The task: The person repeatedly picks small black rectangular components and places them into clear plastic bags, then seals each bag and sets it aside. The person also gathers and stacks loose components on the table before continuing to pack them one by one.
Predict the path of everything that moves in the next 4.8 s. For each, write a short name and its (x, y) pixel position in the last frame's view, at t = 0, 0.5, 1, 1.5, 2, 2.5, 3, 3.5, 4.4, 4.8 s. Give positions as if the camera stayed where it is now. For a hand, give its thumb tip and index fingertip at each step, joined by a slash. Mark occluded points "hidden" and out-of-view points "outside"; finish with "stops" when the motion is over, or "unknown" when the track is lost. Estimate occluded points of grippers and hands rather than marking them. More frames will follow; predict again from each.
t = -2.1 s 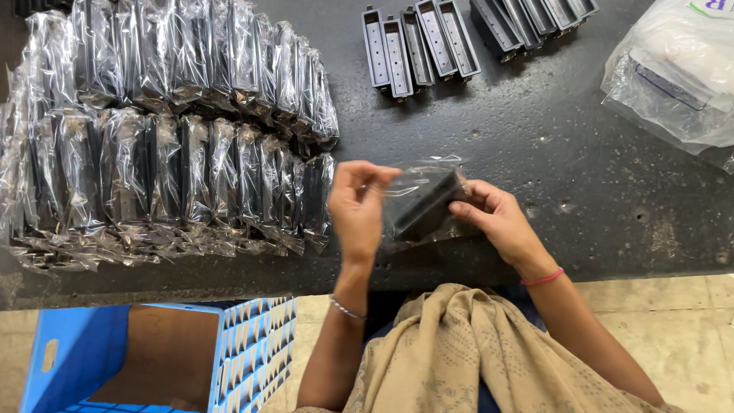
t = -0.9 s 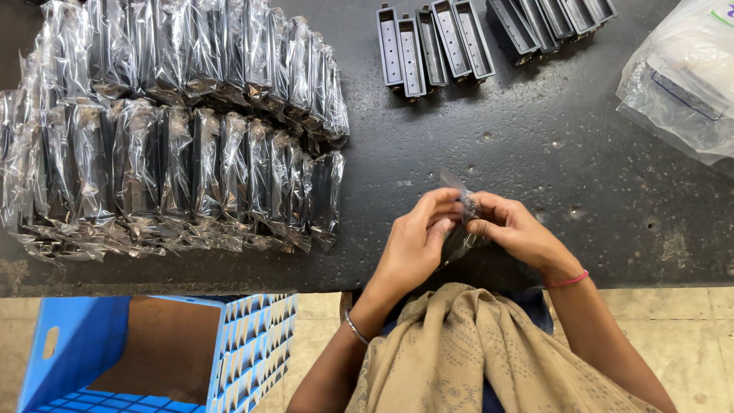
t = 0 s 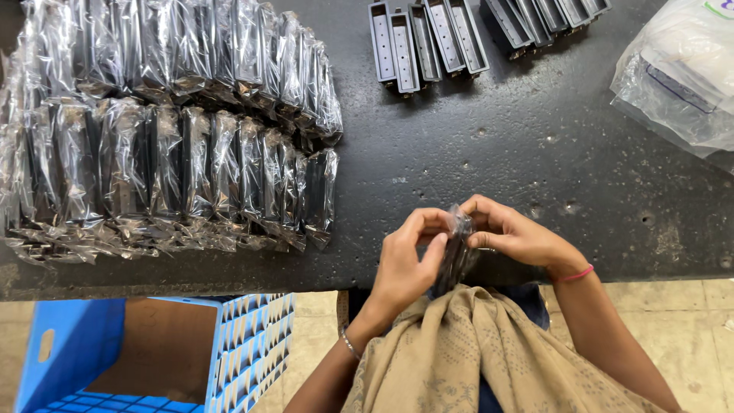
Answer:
black rectangular component in clear plastic bag: (454, 250) (449, 238) (448, 228) (453, 233) (455, 237) (459, 240) stops
left hand: (445, 235)/(444, 219) (449, 220)/(445, 201) (449, 219)/(442, 202) (456, 230)/(441, 208) (445, 236)/(456, 222) (450, 239)/(458, 224) (455, 236)/(460, 220) (455, 237)/(455, 224) (453, 240)/(462, 222) (456, 239)/(462, 221)
right hand: (468, 242)/(456, 224) (461, 233)/(451, 211) (470, 215)/(457, 196) (468, 224)/(457, 205) (465, 217)/(455, 206) (477, 225)/(459, 213) (470, 243)/(456, 211) (470, 229)/(461, 213) (476, 231)/(460, 217) (475, 225)/(464, 212)

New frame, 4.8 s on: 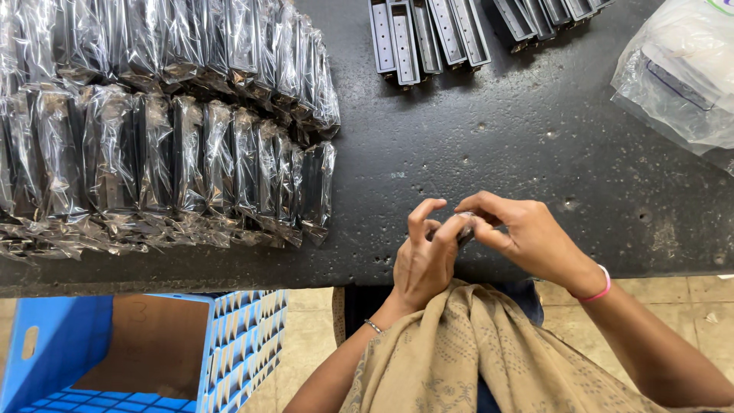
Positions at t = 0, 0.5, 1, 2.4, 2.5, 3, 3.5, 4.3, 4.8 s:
black rectangular component in clear plastic bag: (463, 236) (471, 223) (312, 163) (308, 182) stops
clear plastic bag: hidden hidden hidden hidden hidden hidden (499, 199) (465, 226) (493, 227)
left hand: (455, 235)/(461, 218) (473, 222)/(473, 202) (333, 148)/(328, 115) (438, 222)/(424, 185) (436, 223)/(425, 187) (449, 221)/(435, 185) (484, 208)/(473, 197) (443, 205)/(443, 202) (454, 199)/(459, 193)
right hand: (474, 221)/(463, 208) (485, 215)/(475, 198) (481, 221)/(466, 200) (624, 135)/(625, 127) (619, 136)/(627, 125) (630, 109)/(636, 116) (536, 181)/(532, 182) (488, 201)/(488, 199) (503, 190)/(501, 211)

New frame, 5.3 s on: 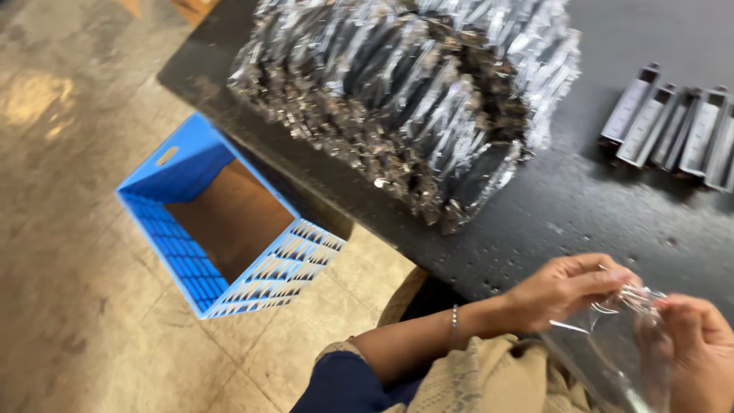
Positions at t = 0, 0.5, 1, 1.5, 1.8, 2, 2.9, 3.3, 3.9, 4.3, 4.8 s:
black rectangular component: (723, 149) (723, 149) (723, 149) (723, 149) (723, 149) (723, 149) (723, 149) (723, 149) (707, 215) (640, 311) (600, 279)
clear plastic bag: (619, 338) (631, 313) (611, 312) (664, 276) (660, 304) (646, 304) (548, 232) (522, 220) (525, 215) (528, 218) (532, 218)
left hand: (618, 274)/(622, 294) (604, 255)/(614, 263) (616, 238)/(649, 236) (651, 346)/(674, 326) (597, 360)/(608, 342) (574, 329)/(579, 320) (525, 231)/(526, 196) (554, 265)/(570, 217) (568, 254)/(566, 216) (570, 246)/(572, 222) (578, 262)/(577, 229)
right hand: (687, 301)/(660, 308) (704, 300)/(673, 315) (644, 311)/(626, 306) (638, 284)/(650, 267) (625, 258)/(692, 249) (608, 264)/(652, 264) (540, 295)/(592, 242) (557, 285)/(568, 245) (641, 246)/(676, 254) (658, 345)/(654, 349) (599, 301)/(598, 307)

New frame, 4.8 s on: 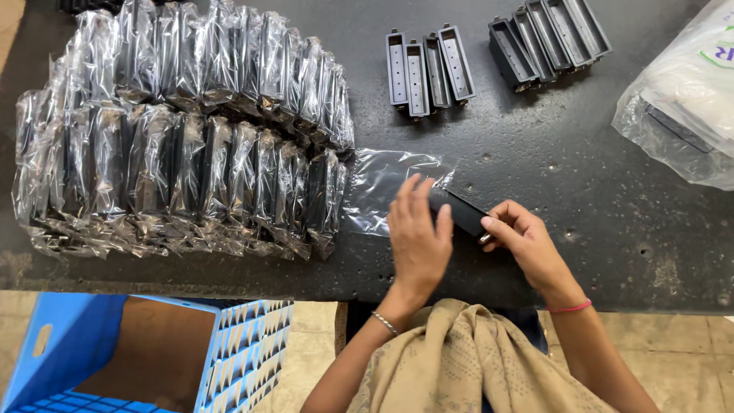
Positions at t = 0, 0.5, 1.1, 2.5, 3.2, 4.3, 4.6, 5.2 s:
black rectangular component: (461, 212) (424, 191) (404, 195) (424, 230) (426, 217) (452, 223) (451, 232) (458, 247)
clear plastic bag: (392, 193) (396, 192) (404, 191) (427, 229) (421, 218) (448, 220) (445, 229) (459, 238)
left hand: (444, 207)/(428, 182) (446, 210)/(423, 195) (454, 210)/(451, 197) (423, 189)/(396, 166) (432, 181)/(407, 176) (449, 241)/(429, 202) (436, 204)/(427, 205) (456, 229)/(458, 214)
right hand: (486, 221)/(489, 225) (461, 202)/(457, 202) (460, 210)/(451, 200) (507, 224)/(495, 219) (511, 229)/(499, 224) (467, 222)/(461, 211) (466, 234)/(460, 219) (471, 241)/(457, 223)

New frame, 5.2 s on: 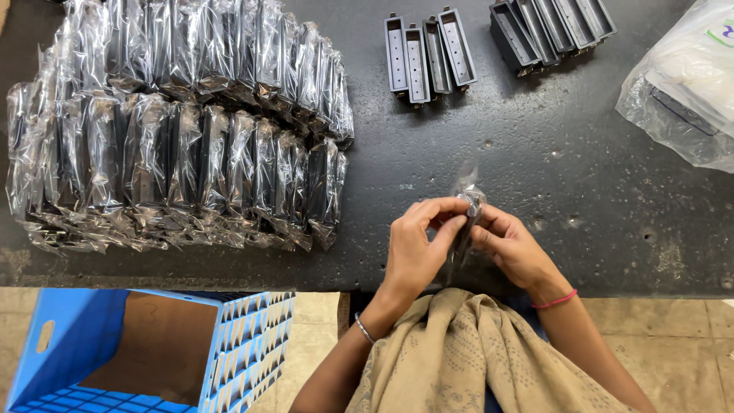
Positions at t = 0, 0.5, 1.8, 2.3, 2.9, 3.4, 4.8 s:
black rectangular component: (461, 235) (447, 243) (455, 238) (459, 238) (455, 236) (459, 234) (461, 231)
left hand: (458, 217)/(460, 203) (455, 221)/(457, 204) (449, 236)/(457, 216) (446, 240)/(463, 220) (448, 234)/(449, 212) (447, 235)/(458, 212) (454, 231)/(459, 212)
right hand: (473, 229)/(458, 212) (466, 241)/(462, 229) (473, 217)/(473, 203) (474, 221)/(469, 216) (471, 223)/(465, 205) stops

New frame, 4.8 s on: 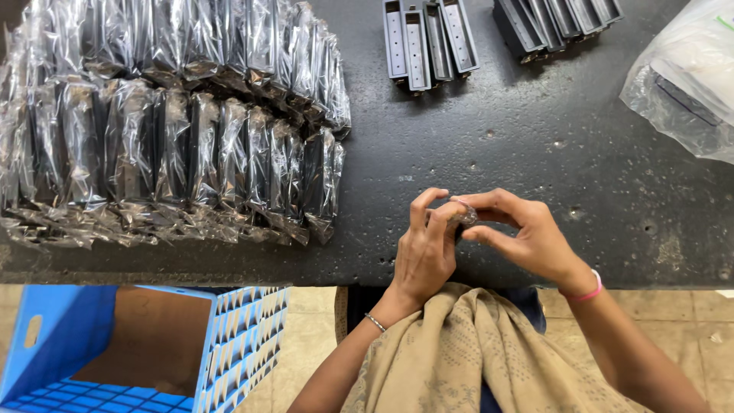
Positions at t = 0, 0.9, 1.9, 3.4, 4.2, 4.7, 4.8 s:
black rectangular component: (461, 224) (464, 217) (304, 158) (286, 171) stops
clear plastic bag: (463, 219) (464, 213) (304, 159) (283, 170) stops
clear plastic bag: hidden hidden hidden hidden (657, 119) (578, 152) (516, 147)
left hand: (453, 223)/(459, 204) (475, 238)/(454, 187) (336, 158)/(302, 120) (434, 181)/(430, 161) (435, 181)/(429, 157) (480, 209)/(454, 165) (464, 198)/(443, 166)
right hand: (472, 231)/(466, 202) (481, 197)/(475, 173) (464, 218)/(452, 204) (702, 71)/(708, 67) (574, 145)/(604, 157) (486, 202)/(487, 195) (461, 229)/(465, 221)

